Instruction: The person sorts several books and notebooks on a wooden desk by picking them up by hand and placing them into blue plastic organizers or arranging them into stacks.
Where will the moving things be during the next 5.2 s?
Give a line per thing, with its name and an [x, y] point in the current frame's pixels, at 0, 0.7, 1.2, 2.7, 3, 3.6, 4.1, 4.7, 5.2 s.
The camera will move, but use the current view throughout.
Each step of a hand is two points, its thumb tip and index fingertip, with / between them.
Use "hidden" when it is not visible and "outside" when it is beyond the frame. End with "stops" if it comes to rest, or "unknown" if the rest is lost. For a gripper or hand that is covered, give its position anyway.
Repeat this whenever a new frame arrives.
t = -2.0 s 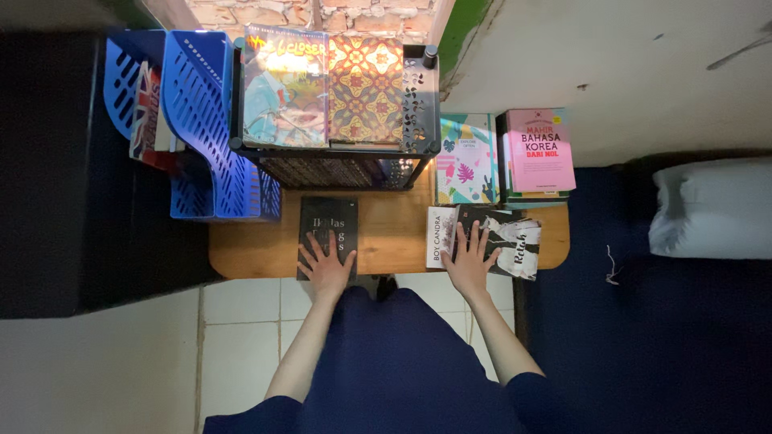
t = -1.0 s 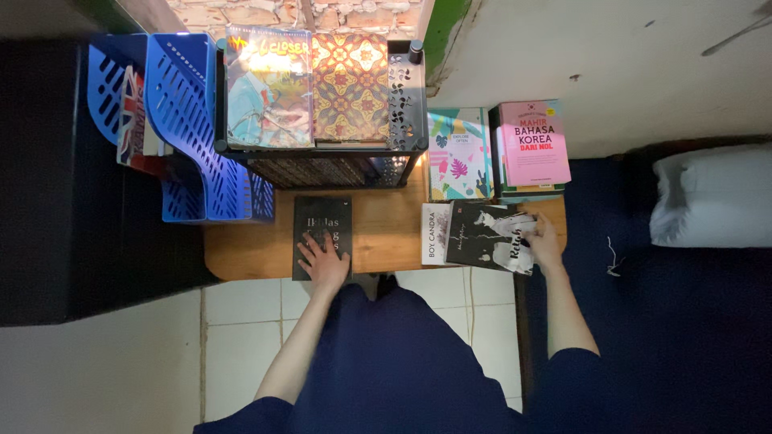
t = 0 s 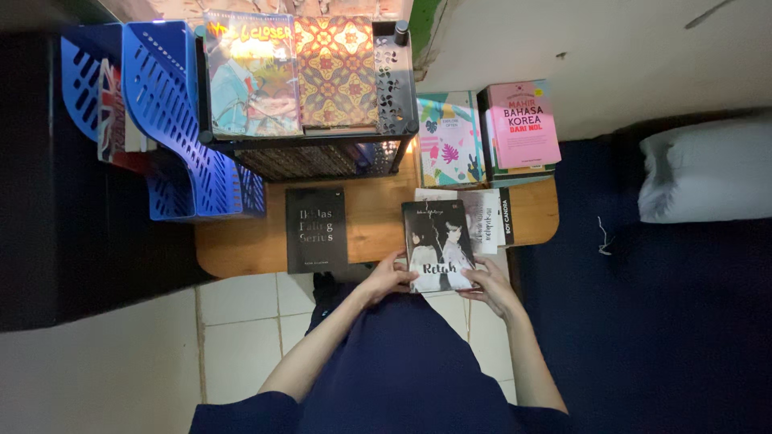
black illustrated 'Retak' book: [438, 246] [334, 244] [316, 236] [316, 235] [316, 235] [316, 235] [316, 235] hidden hidden
white Boy Candra book with portrait cover: [470, 218] [470, 218] [470, 218] [457, 224] [456, 225] [422, 229] [386, 248] [323, 238] [325, 239]
left hand: [416, 272]/[411, 252] [313, 272]/[306, 249] [322, 269]/[308, 238] [333, 274]/[322, 242] [334, 275]/[321, 243] [381, 267]/[368, 239] [369, 249]/[373, 241] [309, 240]/[299, 223] [313, 249]/[289, 224]
right hand: [466, 270]/[470, 259] [365, 259]/[364, 257] [341, 267]/[334, 238] [454, 273]/[447, 219] [471, 247]/[447, 218] [425, 263]/[421, 229] [384, 269]/[385, 247] [352, 257]/[357, 239] [353, 253]/[351, 236]

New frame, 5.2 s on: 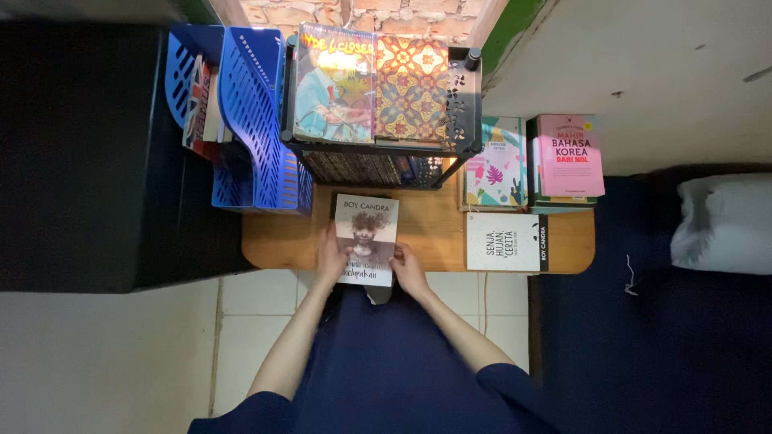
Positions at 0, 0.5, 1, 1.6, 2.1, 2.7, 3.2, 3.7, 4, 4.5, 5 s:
white 'Senja, Hujan, Cerita' book: [507, 242] [507, 242] [507, 242] [507, 239] [505, 244] [490, 250] [422, 258] [367, 245] [363, 236] [363, 237] [357, 238]
left hand: [351, 249]/[332, 221] [350, 247]/[339, 223] [382, 263]/[366, 231] [380, 261]/[364, 228] [381, 260]/[366, 229] [382, 259]/[365, 227] [402, 258]/[408, 251] [346, 247]/[353, 230] [344, 237]/[338, 226] [337, 239]/[333, 223] [357, 264]/[345, 226]
right hand: [390, 258]/[390, 241] [392, 255]/[392, 240] [409, 259]/[412, 246] [530, 277]/[525, 235] [529, 272]/[523, 242] [501, 290]/[508, 273] [409, 291]/[414, 274] [401, 252]/[416, 233] [387, 249]/[392, 237] [386, 248]/[393, 236] [360, 251]/[367, 225]

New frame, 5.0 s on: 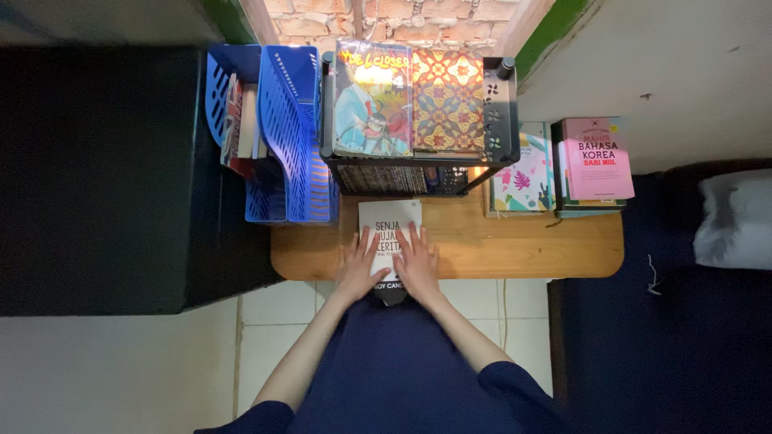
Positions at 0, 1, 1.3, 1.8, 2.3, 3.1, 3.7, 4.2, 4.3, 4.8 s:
white 'Senja, Hujan, Cerita' book: [390, 245] [392, 247] [394, 250] [391, 255] [293, 222] [281, 133] [289, 125] [296, 127] [298, 126] [296, 120]
left hand: [389, 271]/[376, 233] [377, 255]/[359, 233] [380, 242]/[373, 230] [375, 250]/[374, 225] [284, 237]/[271, 222] [293, 172]/[282, 173] [291, 166]/[286, 160] [290, 168]/[286, 163] [290, 167]/[285, 161] [292, 173]/[272, 157]
right hand: [394, 258]/[399, 232] [405, 253]/[404, 231] [408, 252]/[405, 231] [409, 256]/[405, 235] [324, 249]/[325, 216] [277, 166]/[288, 143] [282, 163]/[292, 133] [290, 162]/[297, 130] [294, 164]/[302, 135] [286, 151]/[300, 123]

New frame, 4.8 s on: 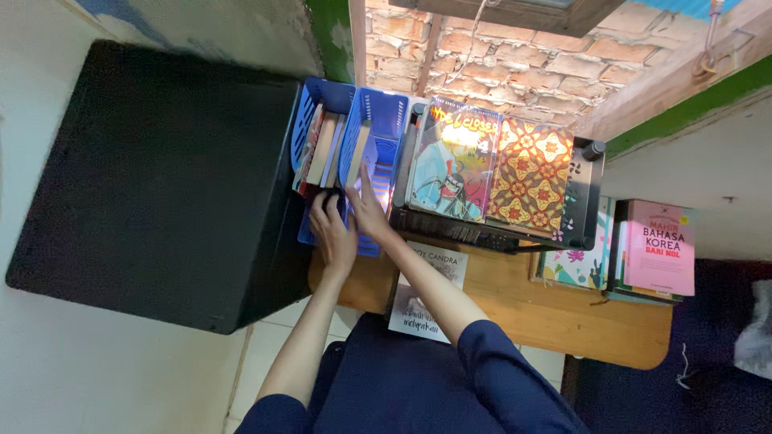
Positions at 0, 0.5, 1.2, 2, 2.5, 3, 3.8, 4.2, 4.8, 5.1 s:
white Boy Candra book with portrait cover: [428, 292] [428, 292] [428, 292] [428, 292] [428, 297] [435, 295] [437, 306] [390, 286] [353, 210] [354, 185]
white 'Senja, Hujan, Cerita' book: [362, 157] [363, 157] [368, 171] stops
left hand: [351, 213]/[336, 195] [353, 215]/[348, 189] [367, 263]/[350, 230] [425, 336]/[418, 297] [415, 314]/[395, 283] [422, 317]/[402, 284] [417, 303]/[410, 284] [377, 292]/[374, 279] [350, 227]/[343, 212] [357, 202]/[343, 191]
right hand: [348, 188]/[366, 162] [351, 203]/[361, 179] [390, 273]/[391, 242] [429, 321]/[446, 291] [428, 322]/[445, 292] [438, 319]/[474, 288] [457, 326]/[466, 295] [415, 304]/[425, 267] [359, 247]/[375, 214] [368, 212]/[367, 192]

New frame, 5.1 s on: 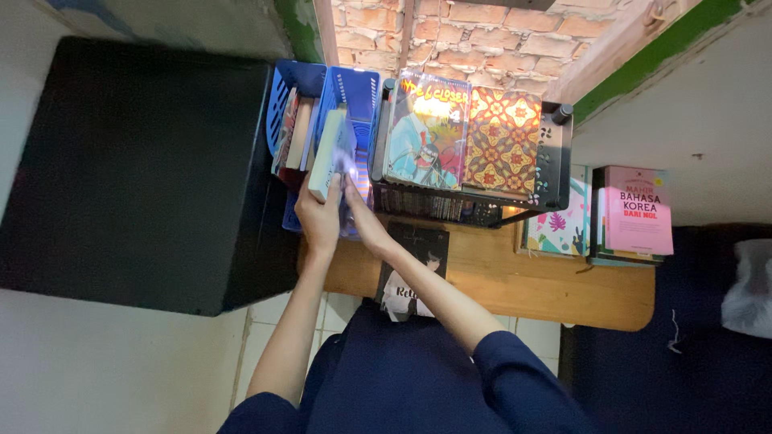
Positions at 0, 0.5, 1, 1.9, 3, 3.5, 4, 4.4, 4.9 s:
white Boy Candra book with portrait cover: [334, 162] [336, 145] [343, 138] stops
left hand: [336, 175]/[323, 167] [340, 166]/[326, 152] [339, 183]/[336, 168] [336, 186]/[348, 180] [340, 193]/[350, 185] [395, 272]/[394, 255] [412, 307]/[406, 269] stops
right hand: [349, 188]/[349, 171] [349, 168]/[344, 155] [340, 171]/[349, 150] [342, 164]/[356, 150] [350, 187]/[350, 169] [407, 272]/[411, 246] [417, 302]/[427, 269] stops

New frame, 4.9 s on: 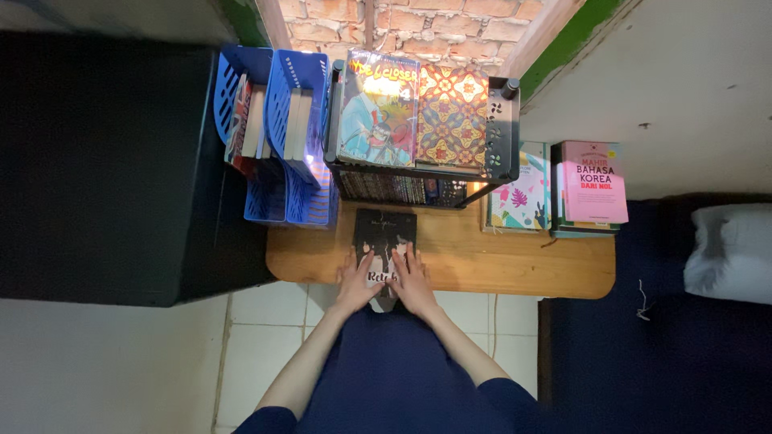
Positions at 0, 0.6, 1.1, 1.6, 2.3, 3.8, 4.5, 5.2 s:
black illustrated 'Retak' book: [385, 252] [401, 257] [396, 261] [391, 264] [315, 250] [258, 155] [206, 118] [272, 114]
left hand: [383, 287]/[371, 251] [400, 276]/[385, 245] [389, 254]/[382, 243] [386, 255]/[385, 246] [286, 250]/[287, 241] [222, 148]/[211, 132] [153, 129]/[136, 111] [256, 113]/[235, 96]
right hand: [387, 281]/[394, 251] [404, 280]/[415, 250] [403, 277]/[409, 254] [405, 276]/[410, 253] [357, 233]/[349, 224] [299, 189]/[298, 176] [302, 194]/[311, 153] [302, 212]/[301, 187]

